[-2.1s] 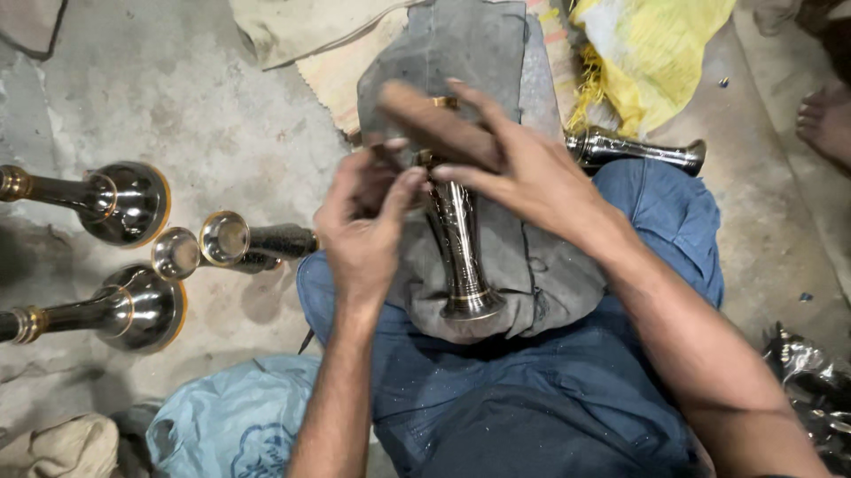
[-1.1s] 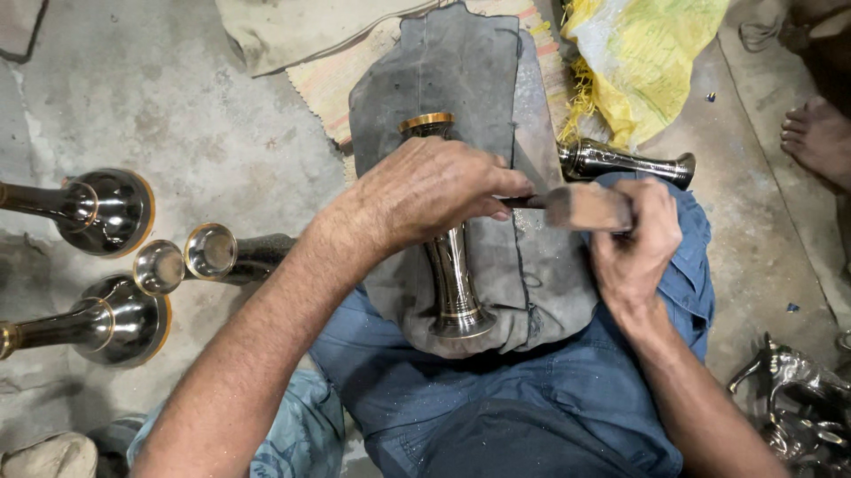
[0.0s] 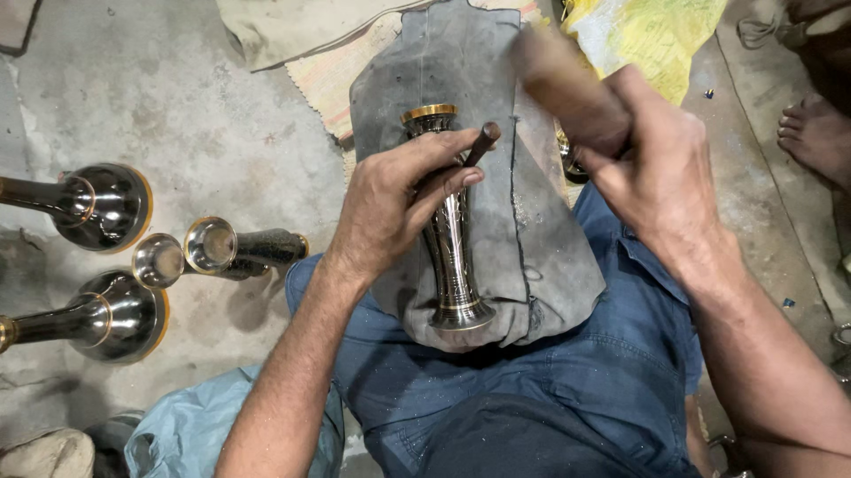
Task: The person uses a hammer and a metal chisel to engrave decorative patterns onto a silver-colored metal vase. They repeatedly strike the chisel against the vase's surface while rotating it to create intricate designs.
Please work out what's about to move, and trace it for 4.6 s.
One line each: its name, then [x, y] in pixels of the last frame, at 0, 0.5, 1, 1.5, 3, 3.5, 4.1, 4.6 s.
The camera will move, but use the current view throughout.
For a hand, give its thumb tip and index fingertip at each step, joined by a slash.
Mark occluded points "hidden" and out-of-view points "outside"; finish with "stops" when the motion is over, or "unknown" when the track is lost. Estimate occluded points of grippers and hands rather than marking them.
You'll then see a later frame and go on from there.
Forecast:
wooden block mallet: [578, 96] [535, 110] [455, 77] [444, 126] [589, 59] [578, 105] [664, 155] [651, 127]
metal chisel: [477, 149] [464, 156] [414, 163] [412, 184] [483, 144] [465, 134] [508, 177] [488, 159]
left hand: [476, 186]/[477, 138] [467, 184]/[457, 141] [439, 182]/[412, 157] [433, 187]/[412, 186] [486, 177]/[477, 139] [473, 170]/[471, 126] [494, 199]/[512, 168] [473, 187]/[486, 147]
right hand: [587, 142]/[605, 107] [583, 124]/[593, 82] [543, 80]/[539, 43] [523, 68]/[519, 46] [591, 126]/[610, 100] [586, 167]/[609, 115] [593, 166]/[628, 150] [599, 161]/[617, 147]

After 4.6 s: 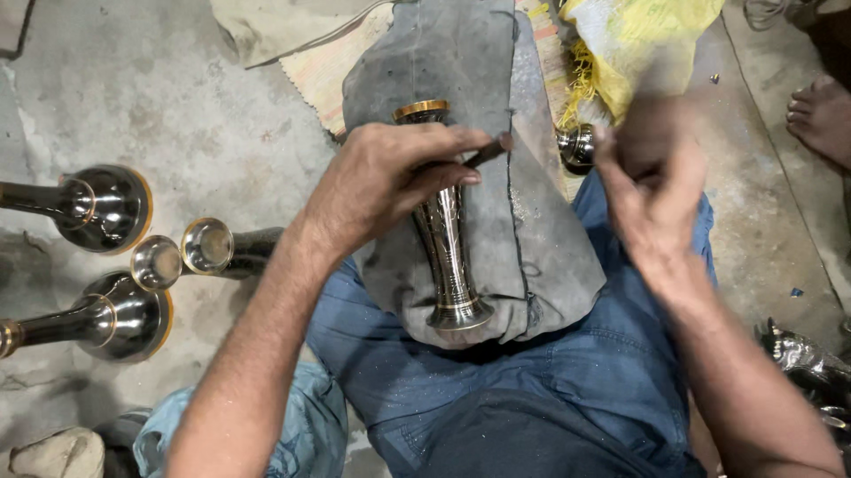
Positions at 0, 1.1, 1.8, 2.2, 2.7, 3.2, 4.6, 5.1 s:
wooden block mallet: [652, 117] [380, 75] [399, 133] [408, 117] [484, 63] [539, 91] [656, 186] [635, 161]
metal chisel: [484, 154] [395, 174] [407, 179] [410, 173] [433, 141] [443, 137] [506, 196] [484, 144]
left hand: [470, 182]/[483, 141] [423, 179]/[402, 175] [428, 175]/[408, 173] [433, 175]/[406, 168] [457, 164]/[428, 134] [454, 159]/[441, 120] [483, 205]/[508, 181] [473, 175]/[485, 125]
right hand: [599, 153]/[616, 138] [488, 46]/outside [501, 29]/[487, 11] [519, 62]/[501, 32] [564, 72]/[573, 22] [590, 112]/[605, 62] [604, 158]/[630, 164] [606, 155]/[636, 152]

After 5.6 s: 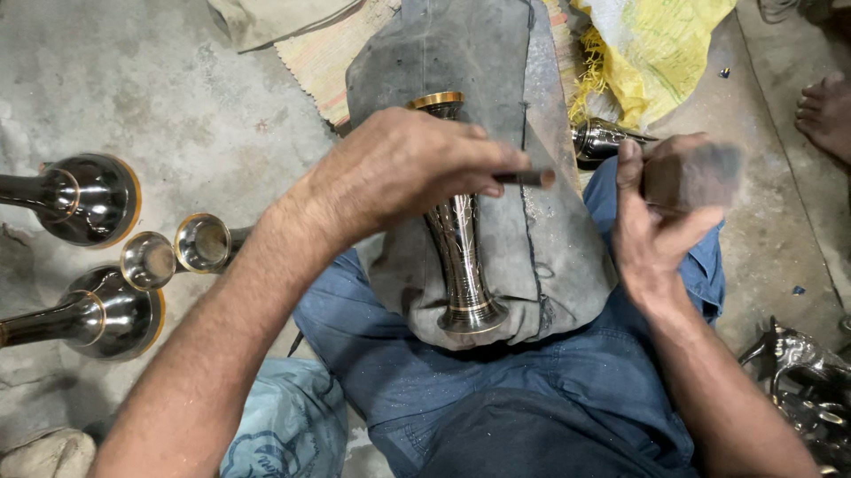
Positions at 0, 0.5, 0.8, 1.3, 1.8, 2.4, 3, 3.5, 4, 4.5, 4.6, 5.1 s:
wooden block mallet: [689, 178] [610, 170] [587, 167] [591, 23] [407, 58] [510, 73] [610, 66] [622, 134] [659, 168] [670, 149] [594, 196] [618, 149]
metal chisel: [516, 178] [513, 171] [486, 149] [442, 126] [382, 162] [464, 121] [477, 120] [509, 140] [502, 151] [516, 169] [517, 175] [494, 134]
left hand: [497, 199]/[523, 169] [492, 193]/[514, 155] [474, 177]/[487, 136] [449, 159]/[443, 115] [393, 165]/[374, 143] [466, 147]/[450, 103] [470, 157]/[470, 107] [495, 167]/[508, 121] [484, 179]/[505, 134] [494, 191]/[516, 153] [493, 193]/[514, 159] [479, 164]/[493, 117]
right hand: [625, 160]/[654, 158] [614, 142]/[638, 146] [620, 133]/[631, 120] [575, 76]/[597, 25] [487, 83]/[479, 12] [493, 136]/[511, 73] [593, 118]/[627, 88] [600, 165]/[625, 149] [607, 161]/[639, 164] [609, 158]/[632, 159] [599, 162]/[625, 164] [607, 167]/[634, 149]

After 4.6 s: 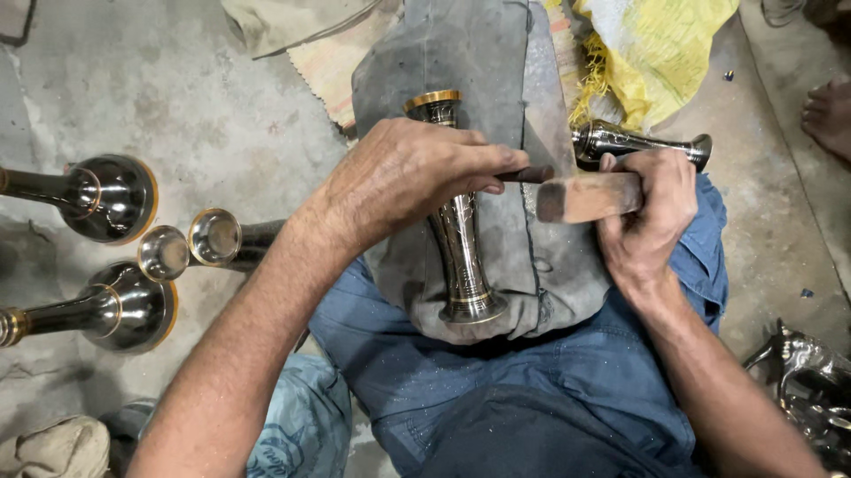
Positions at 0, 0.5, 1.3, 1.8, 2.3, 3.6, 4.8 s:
wooden block mallet: [597, 197] [621, 150] [583, 108] [534, 60] [404, 25] [396, 63] [528, 131]
metal chisel: [519, 174] [496, 134] [487, 136] [444, 125] [403, 136] [404, 149] [445, 130]
left hand: [495, 191]/[516, 158] [482, 162]/[495, 117] [477, 164]/[487, 120] [449, 147]/[437, 102] [430, 151]/[407, 126] [434, 158]/[410, 147] [453, 156]/[442, 117]
right hand: [602, 163]/[628, 165] [610, 168]/[637, 150] [630, 124]/[641, 109] [601, 71]/[612, 21] [529, 24]/[540, 8] [535, 64]/[548, 50] [578, 159]/[578, 114]

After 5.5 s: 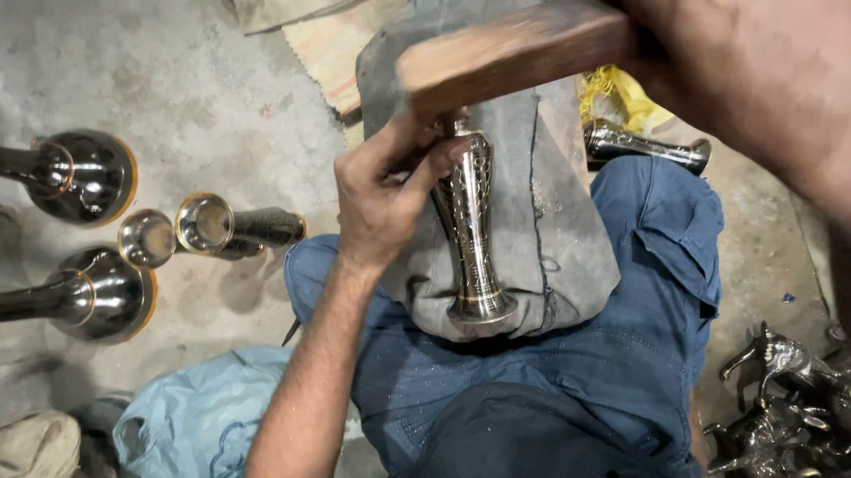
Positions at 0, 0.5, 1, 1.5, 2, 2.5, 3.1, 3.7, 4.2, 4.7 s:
wooden block mallet: [521, 56] [469, 60] [412, 65] [415, 121] [444, 100] [410, 150] [419, 109] [450, 107] [458, 142] [510, 139]
metal chisel: [447, 129] [405, 147] [376, 177] [375, 229] [379, 226] [385, 221] [408, 205] [429, 199] [431, 205] [450, 196]
engraved silver vase with gold rim: [467, 203] [467, 203] [467, 203] [457, 211] [455, 201] [446, 203] [453, 205] [456, 204] stops
left hand: [459, 153]/[446, 110] [433, 157]/[409, 140] [398, 176]/[382, 169] [391, 226]/[377, 219] [394, 225]/[381, 214] [399, 220]/[384, 209] [424, 216]/[398, 188] [446, 212]/[422, 182] [453, 215]/[424, 202] [471, 213]/[455, 192]

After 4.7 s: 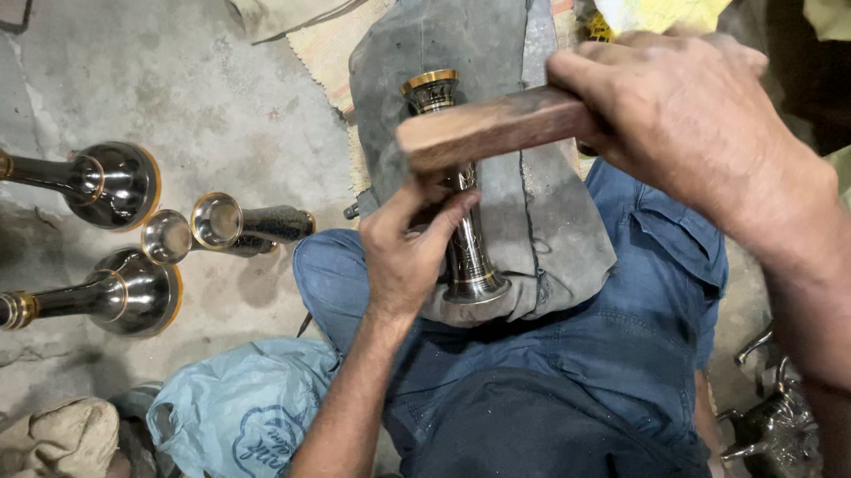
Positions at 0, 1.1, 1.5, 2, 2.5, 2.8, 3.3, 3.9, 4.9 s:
wooden block mallet: [503, 126] [588, 140] [633, 174] [642, 184] [698, 187] [669, 191] [548, 151] [514, 101] [556, 117]
metal chisel: [448, 186] [503, 179] [518, 196] [507, 204] [516, 211] [510, 212] [462, 192] [423, 167] [470, 157]
left hand: [470, 202]/[453, 182] [497, 213]/[495, 171] [504, 223]/[516, 183] [492, 224]/[508, 189] [494, 231]/[525, 193] [489, 232]/[514, 196] [465, 217]/[461, 176] [445, 190]/[426, 155] [473, 186]/[469, 141]
right hand: [577, 122]/[584, 82] [612, 175]/[621, 157] [610, 202]/[622, 175] [607, 181]/[629, 176] [615, 170]/[640, 174] [607, 172]/[646, 163] [605, 152]/[614, 124] [558, 134]/[569, 94] [595, 137]/[612, 105]

